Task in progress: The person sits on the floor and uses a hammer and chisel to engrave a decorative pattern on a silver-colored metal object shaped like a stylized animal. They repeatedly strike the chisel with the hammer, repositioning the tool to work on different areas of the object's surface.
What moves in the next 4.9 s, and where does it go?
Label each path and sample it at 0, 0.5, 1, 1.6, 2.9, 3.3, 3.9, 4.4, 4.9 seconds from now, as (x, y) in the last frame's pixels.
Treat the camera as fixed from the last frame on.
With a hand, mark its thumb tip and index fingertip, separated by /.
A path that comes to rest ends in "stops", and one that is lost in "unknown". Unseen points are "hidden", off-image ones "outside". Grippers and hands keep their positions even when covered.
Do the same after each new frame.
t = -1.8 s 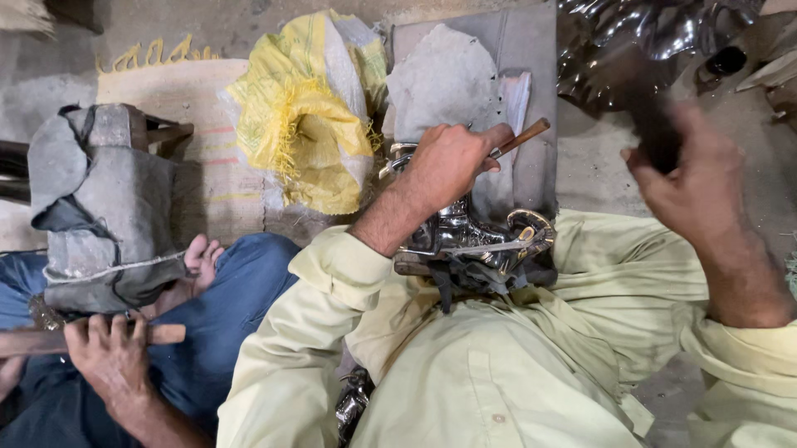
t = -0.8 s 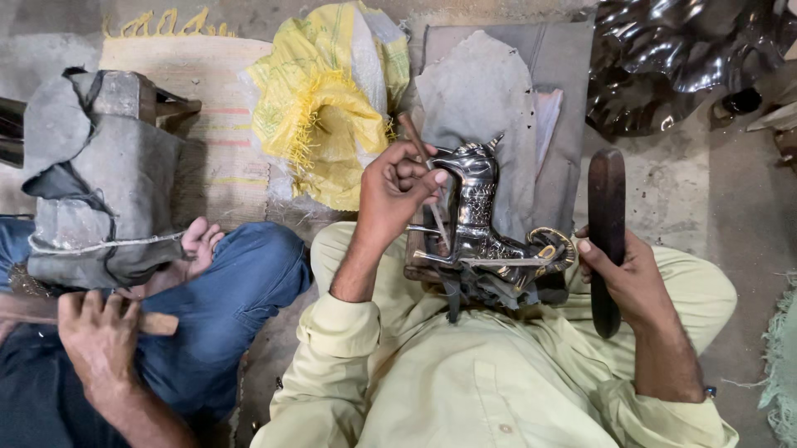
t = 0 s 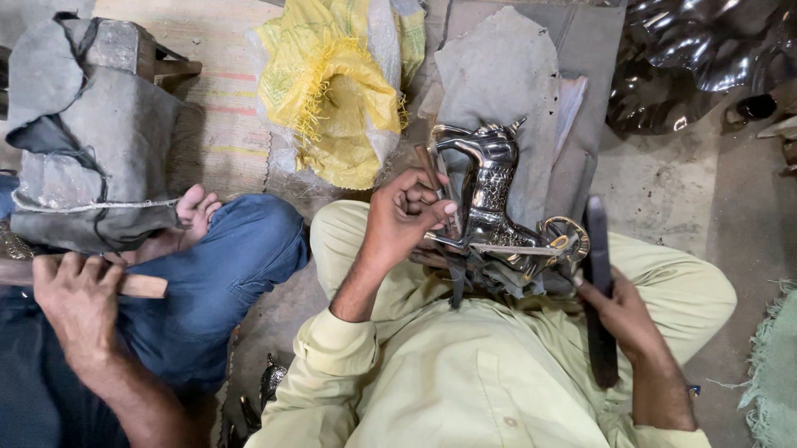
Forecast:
thin chisel with brown handle: (433, 178) (528, 239) (552, 215) (539, 199) (541, 194) (536, 195) (542, 192) (541, 189) (549, 183)
dark flat wooden mallet stick: (600, 292) (582, 355) (566, 341) stops
silver engraved ram figurine: (491, 193) (491, 193) (492, 192) (496, 174) stops
left hand: (451, 206)/(444, 181) (516, 285)/(520, 226) (453, 197)/(465, 166) (447, 184)/(468, 154) stops
right hand: (580, 284)/(582, 273) (573, 303)/(567, 262) (518, 224)/(529, 175) (493, 209)/(494, 199) (501, 209)/(497, 202) (502, 212)/(497, 206) (506, 212)/(502, 206) (509, 212)/(505, 207) (510, 205)/(507, 201)

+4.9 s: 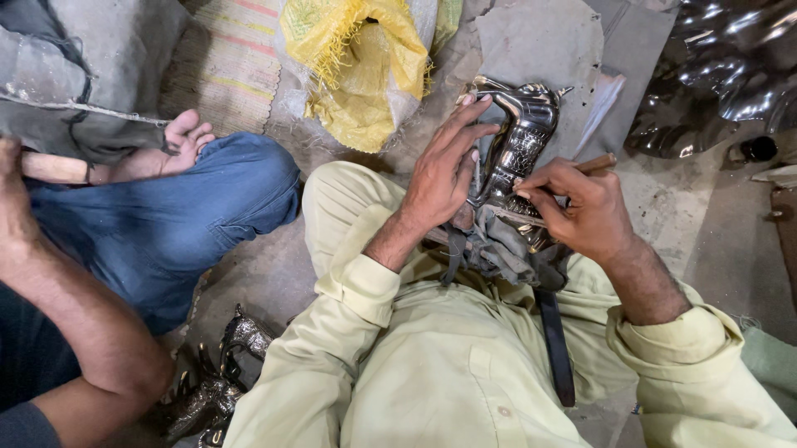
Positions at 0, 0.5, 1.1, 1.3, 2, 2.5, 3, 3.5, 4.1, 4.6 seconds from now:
thin chisel with brown handle: (572, 173) (572, 176) (571, 181) (568, 188) (579, 173) (565, 164) (562, 157) stops
right hand: (527, 190)/(526, 184) (529, 196)/(527, 189) (528, 196)/(525, 190) (527, 199)/(524, 195) (532, 183)/(534, 177) (516, 180)/(518, 172) (519, 180)/(521, 173) (513, 181)/(516, 173) (513, 179)/(517, 172) (520, 183)/(520, 173)

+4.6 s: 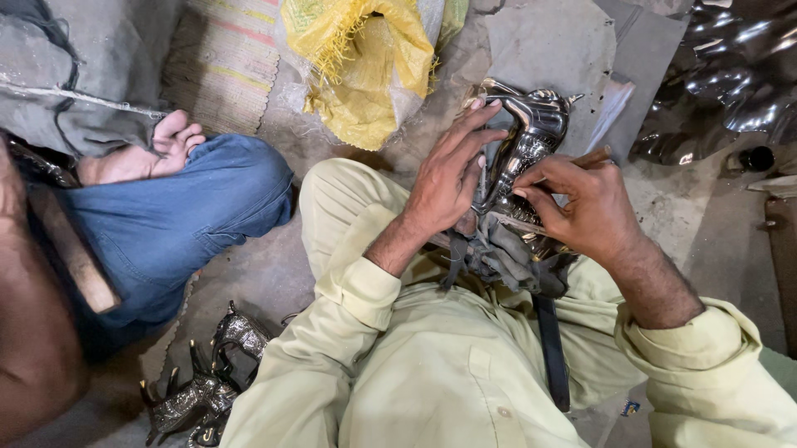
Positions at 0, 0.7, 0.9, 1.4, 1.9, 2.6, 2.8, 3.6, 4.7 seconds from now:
thin chisel with brown handle: (567, 168) (572, 167) (573, 171) (579, 227) (577, 228) (580, 226) (580, 225) (583, 227) (579, 218)
right hand: (527, 191)/(528, 181) (529, 194)/(528, 184) (527, 194)/(528, 186) (532, 210)/(538, 206) (531, 208)/(538, 205) (534, 210)/(540, 207) (533, 211)/(538, 210) (536, 208)/(542, 206) (532, 199)/(540, 195)

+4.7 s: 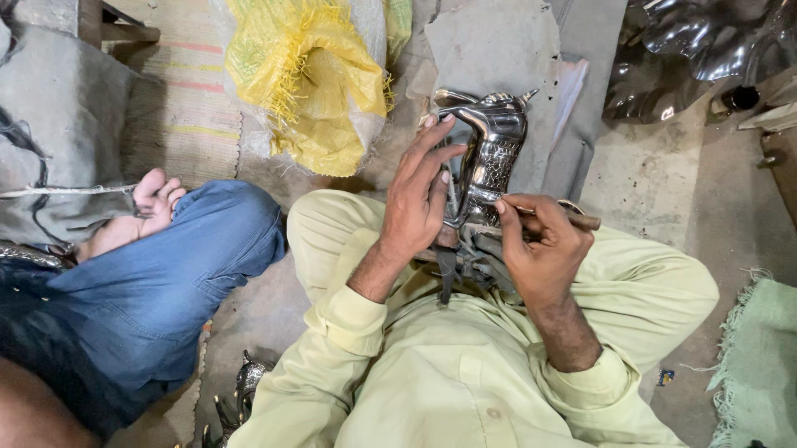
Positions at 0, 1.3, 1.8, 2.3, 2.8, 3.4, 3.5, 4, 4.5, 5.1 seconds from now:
thin chisel with brown handle: (552, 214) (555, 206) (553, 196) (556, 193) (558, 194) (560, 195) (562, 195) (553, 203) (551, 208) (604, 216)
right hand: (501, 203)/(509, 198) (505, 202)/(508, 194) (504, 197)/(507, 191) (508, 200)/(511, 197) (510, 197)/(514, 196) (514, 200)/(518, 200) (515, 198)/(518, 198) (506, 202)/(510, 197) (504, 206)/(507, 199) (556, 207)/(559, 204)

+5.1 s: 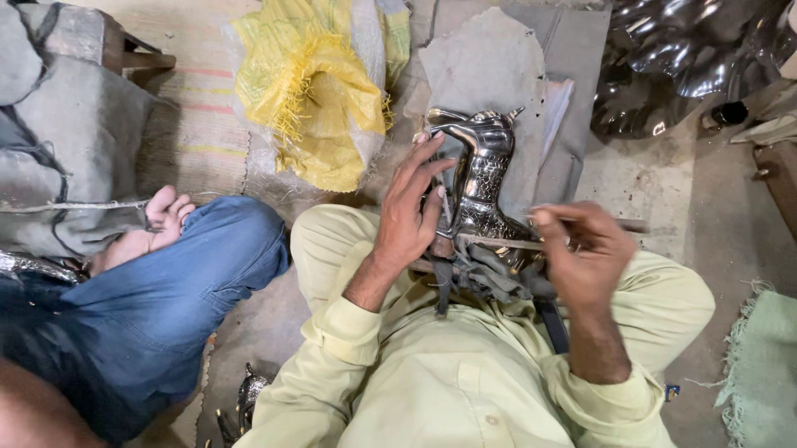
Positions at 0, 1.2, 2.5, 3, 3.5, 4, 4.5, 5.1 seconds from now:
thin chisel with brown handle: (590, 224) (585, 283) (577, 343) (546, 358) (497, 351) (455, 296) (336, 226) (340, 225)
dark flat wooden mallet stick: (554, 329) (554, 329) (554, 329) (554, 329) (554, 329) (548, 337) (542, 346) (581, 349)
silver engraved ram figurine: (483, 180) (471, 241) stops
left hand: (438, 191)/(449, 162) (411, 216)/(414, 197) unknown
right hand: (544, 215)/(547, 212) (557, 279)/(555, 277) (540, 339)/(531, 334) (505, 369)/(501, 350) (490, 360)/(502, 303) (457, 336)/(473, 263) (535, 346)/(540, 334) (555, 321)/(559, 300)

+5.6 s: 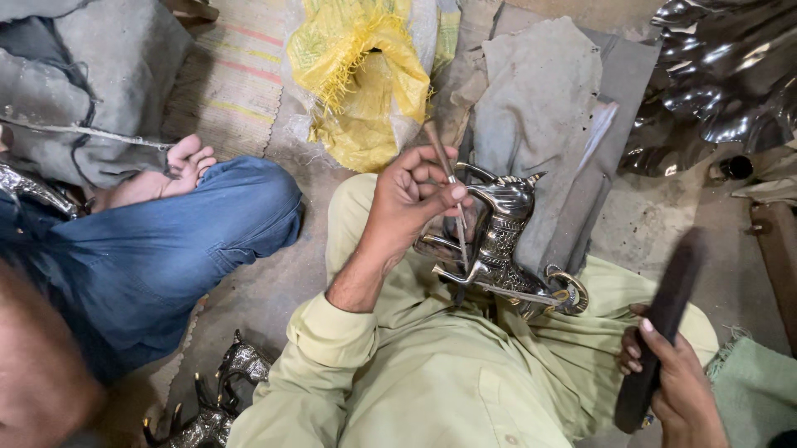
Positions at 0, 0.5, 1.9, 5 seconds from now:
thin chisel with brown handle: (443, 158) (485, 148) (491, 152) hidden
dark flat wooden mallet stick: (660, 330) (648, 246) (570, 88) (568, 258)
left hand: (459, 190)/(453, 157) (500, 179)/(493, 151) (504, 177)/(485, 156) unknown
right hand: (647, 323)/(629, 310) (636, 265)/(617, 249) (631, 103)/(607, 63) (558, 295)/(574, 270)

